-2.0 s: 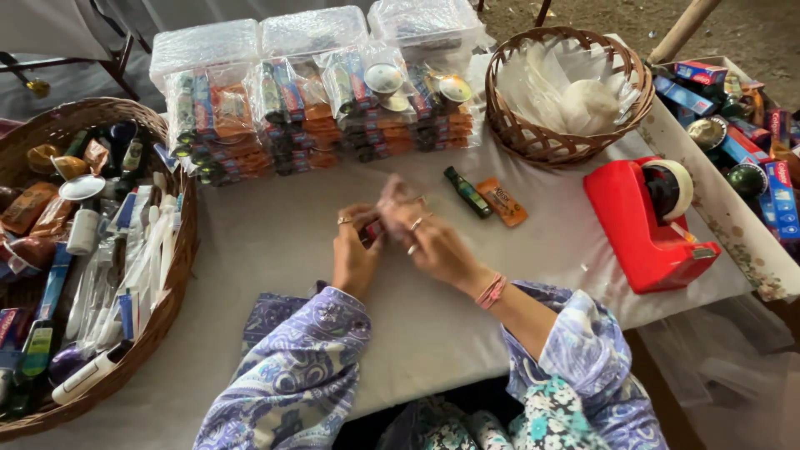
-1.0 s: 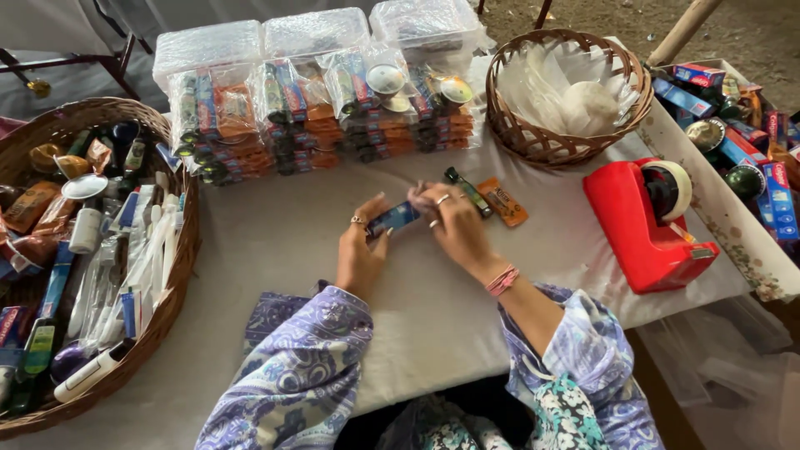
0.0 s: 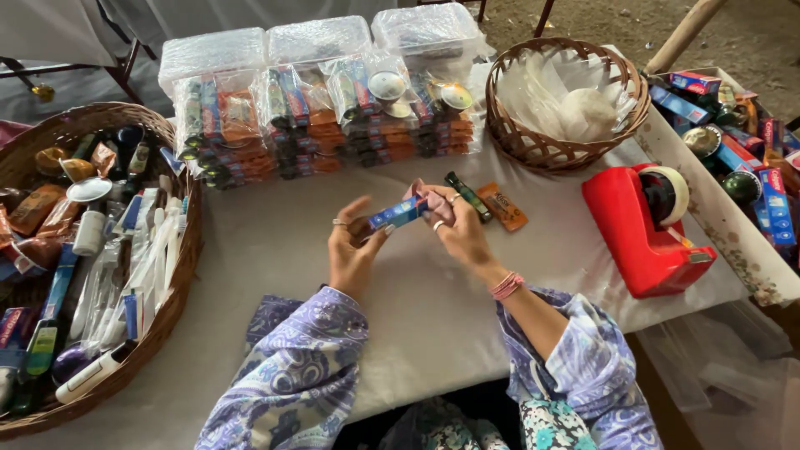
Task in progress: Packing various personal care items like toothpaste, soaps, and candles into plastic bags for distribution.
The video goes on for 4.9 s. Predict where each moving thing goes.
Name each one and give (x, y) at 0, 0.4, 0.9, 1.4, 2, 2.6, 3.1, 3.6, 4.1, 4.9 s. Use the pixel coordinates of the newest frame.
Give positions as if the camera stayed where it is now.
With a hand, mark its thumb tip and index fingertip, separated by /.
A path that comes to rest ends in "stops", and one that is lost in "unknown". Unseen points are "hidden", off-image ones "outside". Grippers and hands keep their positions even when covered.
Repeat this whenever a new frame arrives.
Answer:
blue and red toothpaste box: (396, 214) (381, 210) (408, 257) (397, 214) (399, 214) (394, 213) (392, 210) (389, 210) (395, 187) (403, 172)
small pink cloth: (431, 201) (422, 224) (416, 228) (501, 181) (495, 213) (506, 211) stops
left hand: (391, 232)/(376, 203) (381, 225)/(376, 208) (398, 238)/(410, 244) (403, 240)/(382, 205) (404, 240)/(391, 215) (408, 242)/(389, 211) (409, 243)/(387, 210) (408, 243)/(384, 208) (411, 240)/(386, 208) (416, 239)/(394, 201)
right hand: (436, 211)/(426, 191) (420, 223)/(417, 219) (416, 221)/(414, 209) (488, 196)/(497, 181) (499, 168)/(498, 166) (519, 122)/(519, 112) (544, 101)/(541, 103) (550, 62)/(551, 59) (629, 65)/(617, 55) (608, 70)/(613, 72)

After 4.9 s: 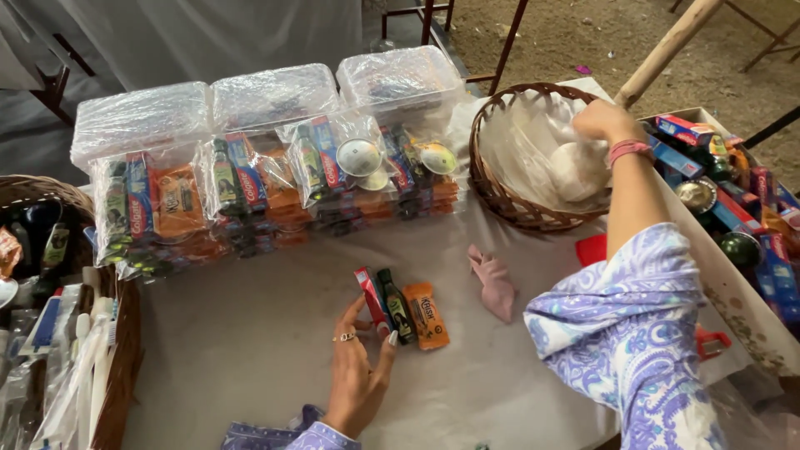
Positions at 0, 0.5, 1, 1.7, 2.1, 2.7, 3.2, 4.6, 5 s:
blue and red toothpaste box: (372, 300) (372, 319) (388, 333) outside outside stops
small dark green bottle: (396, 306) (396, 306) (396, 306) (396, 306) (396, 306) (396, 306) (394, 312) (371, 338) (380, 318)
clear plastic bag: (556, 135) (554, 138) (560, 139) (584, 98) (366, 243) (287, 282) (361, 334) (385, 351) (393, 334)
left hand: (391, 341)/(363, 297) (390, 340)/(363, 299) (393, 338)/(363, 298) (382, 345)/(350, 306) (359, 341)/(357, 303) (258, 307)/(267, 295) (334, 326)/(349, 319) (380, 363)/(382, 342) (372, 353)/(388, 346)
right hand: (582, 120)/(586, 120) (591, 138)/(578, 134) (596, 132)/(602, 133) (689, 70)/(704, 57) (422, 276)/(420, 257) (386, 292)/(388, 284) (385, 295)/(397, 276) (368, 361)/(372, 307) (386, 305)/(402, 282)

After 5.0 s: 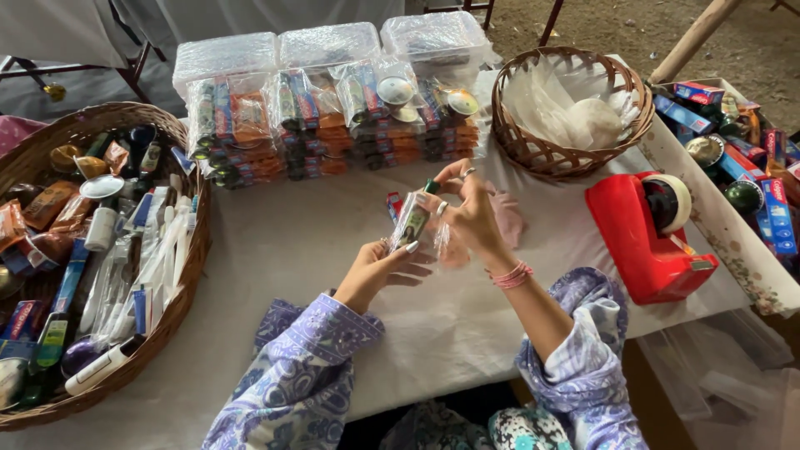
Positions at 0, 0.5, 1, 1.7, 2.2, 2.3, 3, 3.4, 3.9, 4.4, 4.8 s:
blue and red toothpaste box: (394, 206) (394, 206) (407, 227) (475, 159) (428, 216) (421, 220) (390, 255) (389, 257) (401, 264) (395, 258) (394, 259)
small dark green bottle: (418, 215) (352, 236) (329, 227) (393, 267) (392, 266) (391, 267) (372, 259) (372, 260) (382, 265) stops
orange soap packet: (450, 246) (450, 246) (450, 246) (450, 246) (450, 246) (450, 246) (450, 246) (455, 232) (447, 187) (461, 171) (442, 202)
clear plastic bag: (428, 235) (367, 208) (337, 194) (417, 252) (415, 251) (415, 253) (393, 239) (400, 242) (406, 249) stops
left hand: (409, 246)/(422, 248) (352, 210)/(365, 205) (332, 206)/(335, 193) (406, 250)/(419, 239) (407, 251)/(416, 244) (410, 254)/(416, 243) (393, 239)/(396, 236) (385, 238)/(393, 235) (401, 248)/(410, 244) (396, 244)/(401, 235) (398, 245)/(401, 234)
right hand: (424, 198)/(439, 183) (454, 170)/(442, 176) (408, 229)/(417, 217) (462, 173)/(506, 129) (440, 198)/(439, 172) (434, 203)/(434, 179) (445, 187)/(434, 189) (456, 207)/(455, 200) (458, 175)/(473, 169) (487, 155)/(500, 160) (457, 177)/(465, 176)

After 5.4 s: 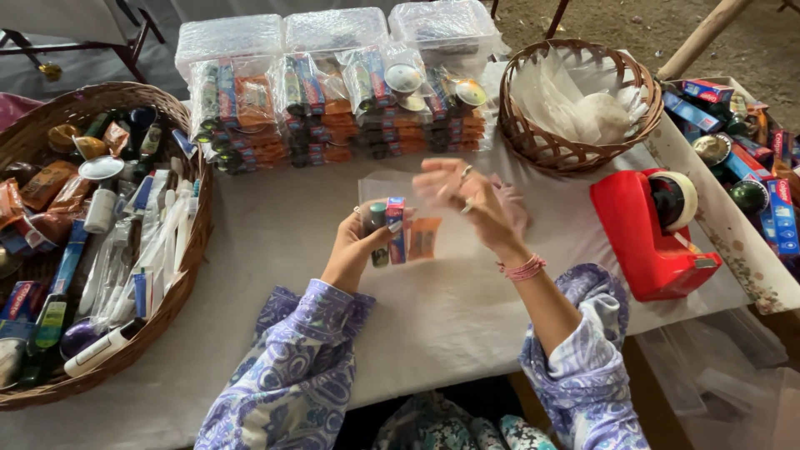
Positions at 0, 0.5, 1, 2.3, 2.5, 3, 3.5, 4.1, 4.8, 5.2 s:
blue and red toothpaste box: (396, 231) (391, 224) (393, 222) (402, 231) (421, 192) (464, 81) (452, 94) (448, 84) (434, 86) (434, 86)
small dark green bottle: (378, 235) (374, 228) (375, 227) (387, 237) (404, 199) (448, 90) (441, 91) (432, 91) (422, 93) (422, 93)
orange soap packet: (422, 238) (420, 230) (423, 232) (431, 236) (449, 196) (487, 85) (475, 95) (471, 86) (459, 87) (459, 87)
clear plastic bag: (401, 221) (402, 215) (399, 210) (410, 227) (426, 188) (465, 79) (467, 88) (461, 80) (447, 85) (447, 85)
left hand: (394, 228)/(397, 208) (364, 203)/(369, 197) (350, 196)/(340, 193) (358, 205)/(361, 198) (374, 166)/(378, 158) (426, 40)/(431, 21) (453, 87)/(444, 70) (448, 96)/(435, 63) (303, 172)/(283, 126) (37, 240)/outside
right hand: (441, 196)/(426, 167) (438, 189)/(432, 185) (445, 179)/(449, 180) (438, 186)/(437, 178) (463, 142)/(460, 140) (495, 35)/(494, 37) (474, 57)/(480, 56) (489, 49)/(491, 42) (433, 200)/(438, 198) (422, 217)/(421, 209)

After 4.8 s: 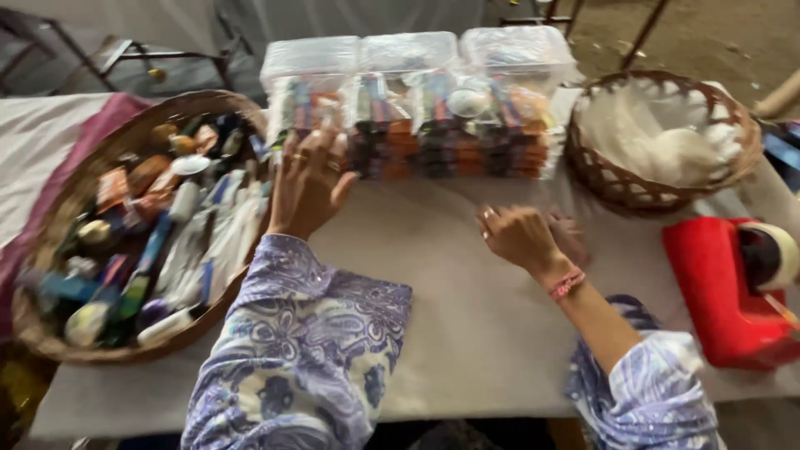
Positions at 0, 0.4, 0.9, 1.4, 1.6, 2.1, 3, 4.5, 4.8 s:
blue and red toothpaste box: (68, 288) (68, 288) (100, 268) (200, 248) stops
blue and red toothpaste box: (155, 244) hidden hidden hidden (127, 235) (58, 211) (238, 134) (107, 95) (368, 216)
orange soap packet: (205, 138) (205, 138) (205, 138) (205, 138) (205, 138) (205, 138) hidden (155, 106) (373, 195)
left hand: (359, 183)/(346, 139) (131, 221)/(92, 215) (169, 238)/(148, 236) (145, 247)/(118, 243) (146, 245)/(117, 238) (79, 225)/(58, 231) (235, 151)/(223, 137) (133, 115)/(70, 105) (352, 193)/(356, 187)
right hand: (482, 221)/(487, 220) (468, 236)/(469, 229) (467, 237)/(469, 230) (468, 238)/(469, 231) (470, 238)/(470, 231) (470, 237)/(469, 229) (471, 245)/(471, 236) (474, 247)/(470, 235) (477, 239)/(473, 230)

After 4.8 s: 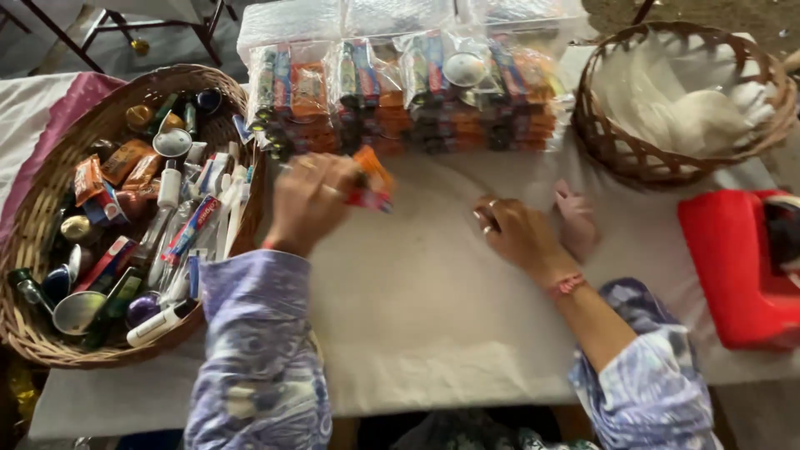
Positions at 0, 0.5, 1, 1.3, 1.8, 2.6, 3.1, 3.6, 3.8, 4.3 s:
small pink cloth: (575, 219) (606, 233) (634, 245) (594, 192) (440, 202) (483, 196) (435, 208) (459, 197) (495, 233) (437, 221)
blue and red toothpaste box: (366, 198) (366, 179) (457, 219) (460, 220) (443, 238) (475, 223) (454, 208) (438, 244) (466, 244) (462, 210)
orange soap packet: (372, 171) (386, 210) stops
left hand: (349, 170)/(353, 164) (383, 189)/(355, 177) (454, 231)/(460, 212) (457, 230)/(457, 203) (404, 210)/(438, 198) (467, 242)/(468, 229) (405, 223)/(438, 219) (416, 221)/(449, 228) (455, 241)/(466, 238) (406, 220)/(446, 218)
right hand: (482, 217)/(479, 207) (543, 194)/(556, 182) (591, 197)/(594, 189) (603, 195)/(607, 193) (471, 232)/(455, 210) (503, 207)/(498, 199) (459, 261)/(435, 243) (450, 252)/(450, 233) (490, 224)/(484, 215) (442, 277)/(425, 241)

